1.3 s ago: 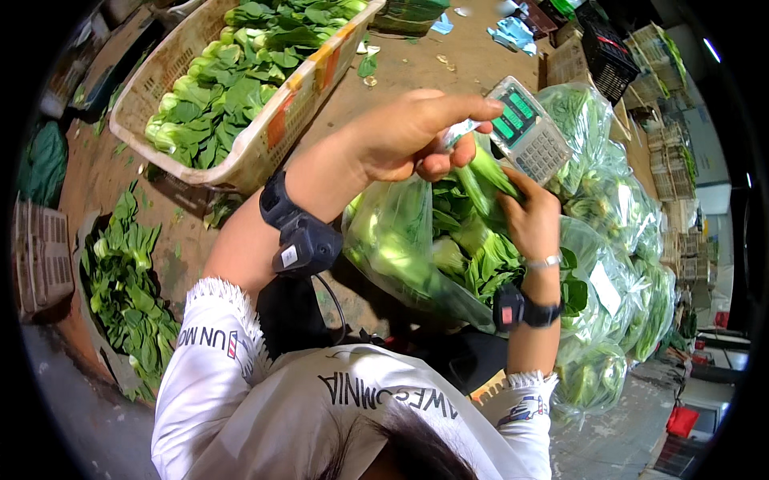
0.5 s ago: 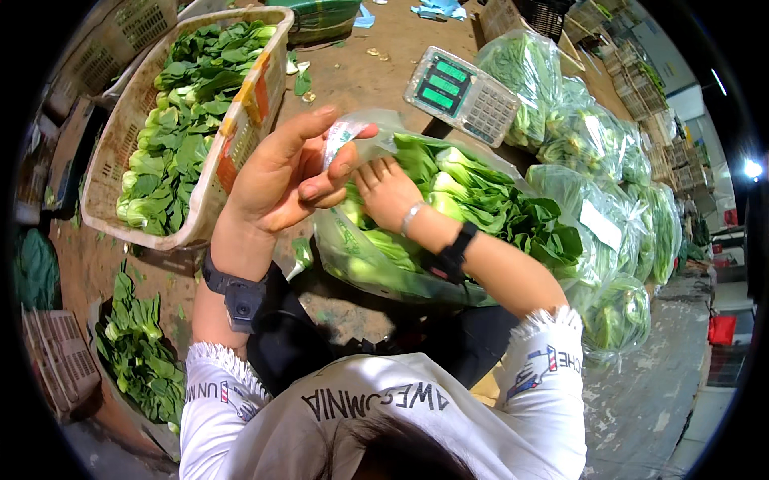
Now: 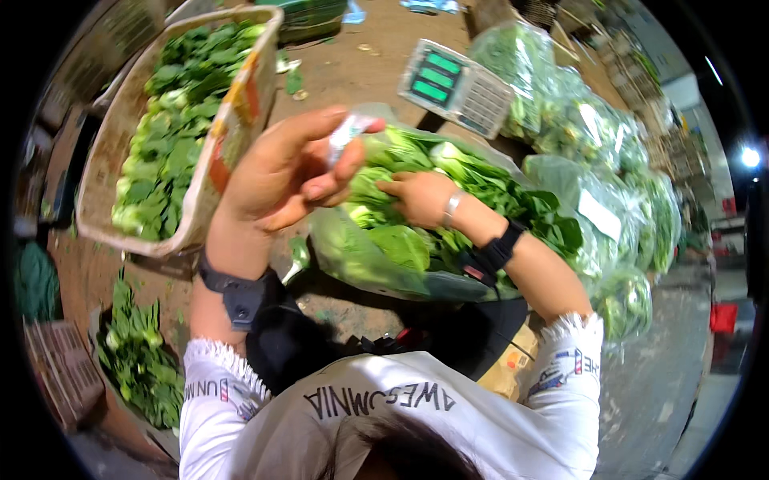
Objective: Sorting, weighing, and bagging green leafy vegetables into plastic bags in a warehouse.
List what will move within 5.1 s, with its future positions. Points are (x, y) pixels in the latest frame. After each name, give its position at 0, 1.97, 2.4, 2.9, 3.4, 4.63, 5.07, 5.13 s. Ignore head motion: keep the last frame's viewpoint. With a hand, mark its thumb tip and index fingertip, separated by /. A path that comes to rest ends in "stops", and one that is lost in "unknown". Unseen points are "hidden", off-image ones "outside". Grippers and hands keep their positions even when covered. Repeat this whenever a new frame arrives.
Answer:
clear plastic bag of bok choy: (435, 216) (464, 192) (471, 188) (435, 182) (383, 188) (400, 174) (416, 182) (419, 183)
left hand: (313, 105)/(370, 129) outside/(369, 9) (380, 91)/(371, 75) (533, 241)/(552, 204) (492, 259)/(506, 209) (166, 352)/(167, 346) (163, 349)/(162, 337) (164, 350)/(164, 341)
right hand: (389, 209)/(383, 197) (577, 115)/(573, 130) (602, 167)/(571, 149) (631, 189)/(589, 167) (605, 169)/(562, 149) (538, 140)/(525, 125) unknown

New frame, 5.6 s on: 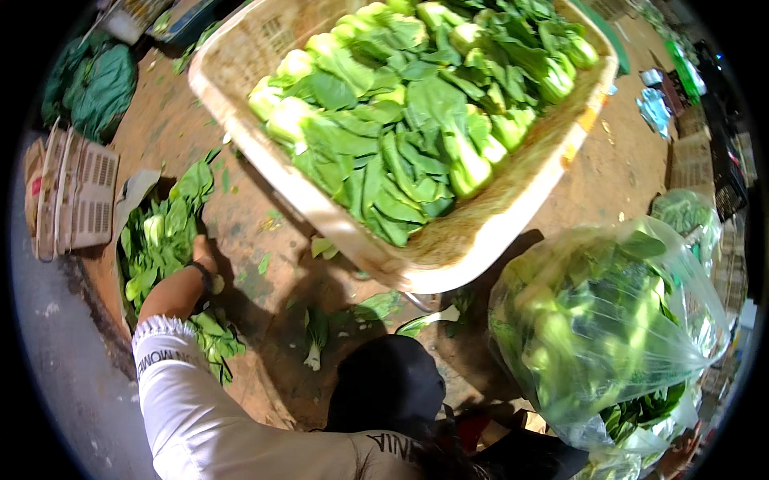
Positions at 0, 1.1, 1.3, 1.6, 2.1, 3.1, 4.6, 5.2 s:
clear plastic bag of bok choy: (603, 330) (657, 408) (666, 426) (650, 400) (608, 346) (594, 304) (625, 360) (665, 439)
bok choy bunch: (195, 216) outside (647, 398) (622, 394) (627, 434) hidden hidden hidden
bok choy bunch: hidden hidden hidden hidden (223, 428) (238, 327) (227, 351) hidden
left hand: (207, 274)/(214, 253) outside/(674, 452) (634, 397)/(671, 379) (611, 397)/(646, 384) (602, 448)/(629, 428) (271, 334)/(273, 318) (231, 377)/(205, 330) (675, 414)/(701, 400)

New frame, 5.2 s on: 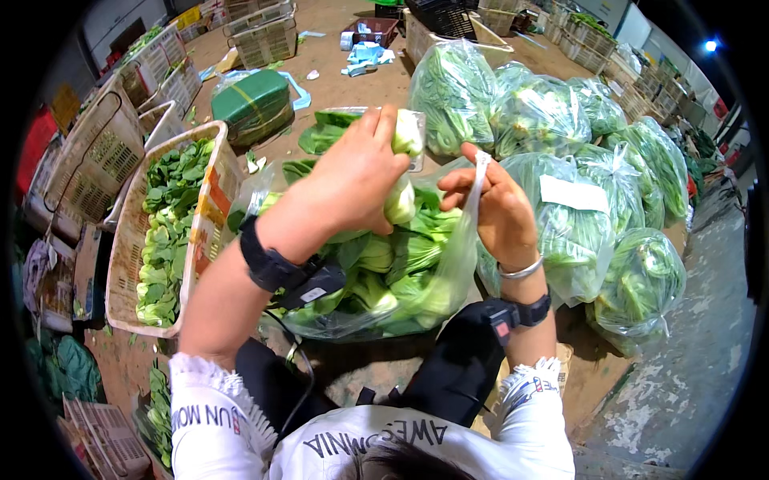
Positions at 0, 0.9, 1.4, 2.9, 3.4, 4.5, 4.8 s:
clear plastic bag of bok choy: (358, 252) (372, 251) (337, 256) (308, 262) (307, 248) (395, 245) (349, 251)
bok choy bunch: (379, 162) (439, 217) (411, 239) hidden hidden hidden hidden
bok choy bunch: hidden hidden hidden (179, 463) (182, 453) (160, 388) (168, 400)
left hand: (380, 218)/(392, 165) (433, 231)/(447, 183) (417, 258)/(424, 221) (170, 470)/(177, 473) (172, 456)/(177, 470) (165, 401)/(153, 400) (161, 410)/(143, 406)
right hand: (514, 188)/(466, 146) (566, 204)/(493, 178) (479, 207)/(416, 185) (355, 194)/(340, 187) (320, 195)/(317, 186) (513, 187)/(497, 170) (480, 184)/(465, 173)

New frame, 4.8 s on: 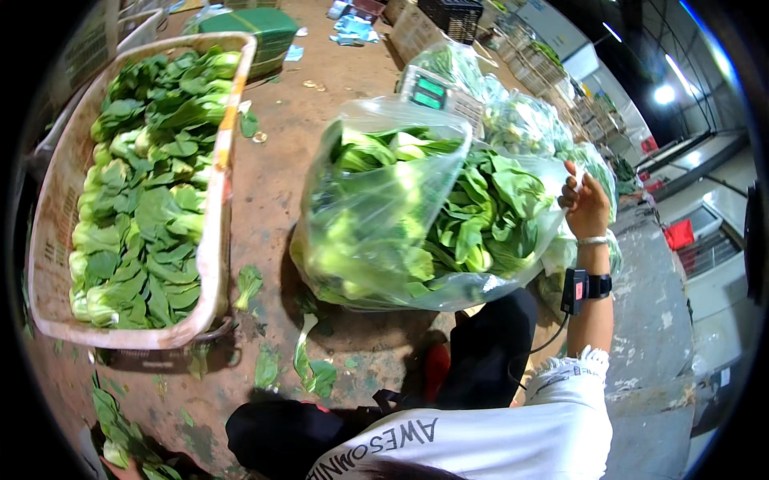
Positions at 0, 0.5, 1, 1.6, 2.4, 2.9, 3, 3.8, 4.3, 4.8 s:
clear plastic bag of bok choy: (421, 210) (461, 213) (465, 207) (459, 240) (458, 235) (458, 237) (462, 243) (461, 232) (467, 231) (403, 309)
bok choy bunch: (123, 434) (455, 328) (523, 230) (547, 212) (364, 269) (351, 280) (386, 267) (386, 267) (386, 267) hidden
left hand: (121, 453)/(98, 451) (366, 387)/(307, 269) (519, 213)/(461, 158) (435, 180)/(412, 157) (292, 83)/(321, 79) (360, 104)/(365, 99) (391, 122)/(388, 115) (298, 116)/(307, 115) (333, 122)/(344, 118) (427, 122)/(414, 126)
right hand: (586, 173)/(565, 163) (553, 194)/(543, 179) (564, 199)/(577, 180) (556, 192)/(516, 159) (382, 282)/(333, 229) (363, 275)/(333, 251) (349, 262)/(326, 242) (386, 170)/(363, 167) (374, 205)/(380, 198) (368, 177)/(376, 171)

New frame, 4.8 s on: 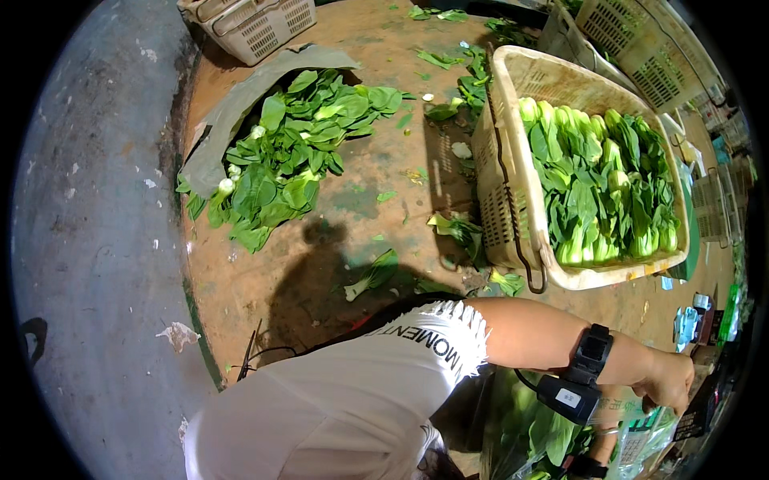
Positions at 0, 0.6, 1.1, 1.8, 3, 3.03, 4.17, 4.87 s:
clear plastic bag of bok choy: (559, 432) (545, 420) (566, 439) stops
large-leafed bok choy bunch: hidden hidden (279, 117) (257, 137) (453, 260) (458, 268) (475, 303) (471, 325)
small bok choy bunch: hidden hidden hidden hidden (361, 169) (372, 180) (372, 180) (376, 197)
left hand: (667, 418)/(664, 412) (635, 415)/(641, 406) (298, 132)/(270, 128) (239, 129)/(261, 130) (396, 171)/(397, 160) (378, 145)/(375, 138) (448, 284)/(467, 273) (370, 212)/(367, 210)
right hand: (599, 388)/(599, 393) (653, 405)/(658, 397) (639, 408)/(649, 400) (513, 306)/(511, 301) (452, 274)/(479, 244) (458, 280)/(482, 256) (488, 319)/(479, 295) (487, 334)/(492, 298)

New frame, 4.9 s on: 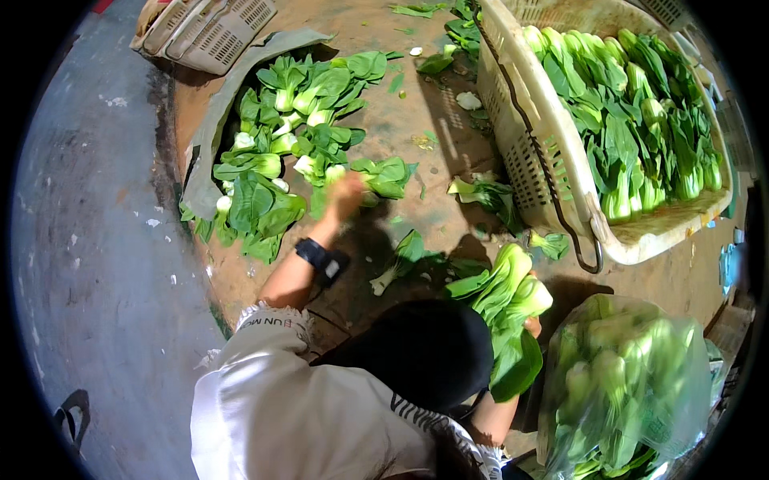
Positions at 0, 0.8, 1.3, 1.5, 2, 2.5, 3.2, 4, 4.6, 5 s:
clear plastic bag of bok choy: (625, 386) (625, 386) (625, 386) (625, 386) (625, 386) (625, 386) (625, 386) (639, 415) (677, 431) (670, 426)
large-leafed bok choy bunch: (507, 310) (518, 352) (521, 376) (546, 425) outside (686, 406) (682, 365) (703, 382) (705, 379) hidden
small bok choy bunch: (367, 180) (407, 162) (370, 146) (417, 246) hidden hidden (686, 386) (719, 385) hidden hidden
left hand: (369, 195)/(366, 192) (377, 137)/(397, 140) (377, 139)/(364, 126) (392, 273)/(427, 206) outside (686, 400)/(672, 373) (625, 399)/(605, 370) (678, 314)/(663, 304) (718, 391)/(691, 383) unknown
right hand: (526, 320)/(527, 272) (524, 367)/(542, 322) (506, 390)/(532, 336) (495, 429)/(532, 382) unknown

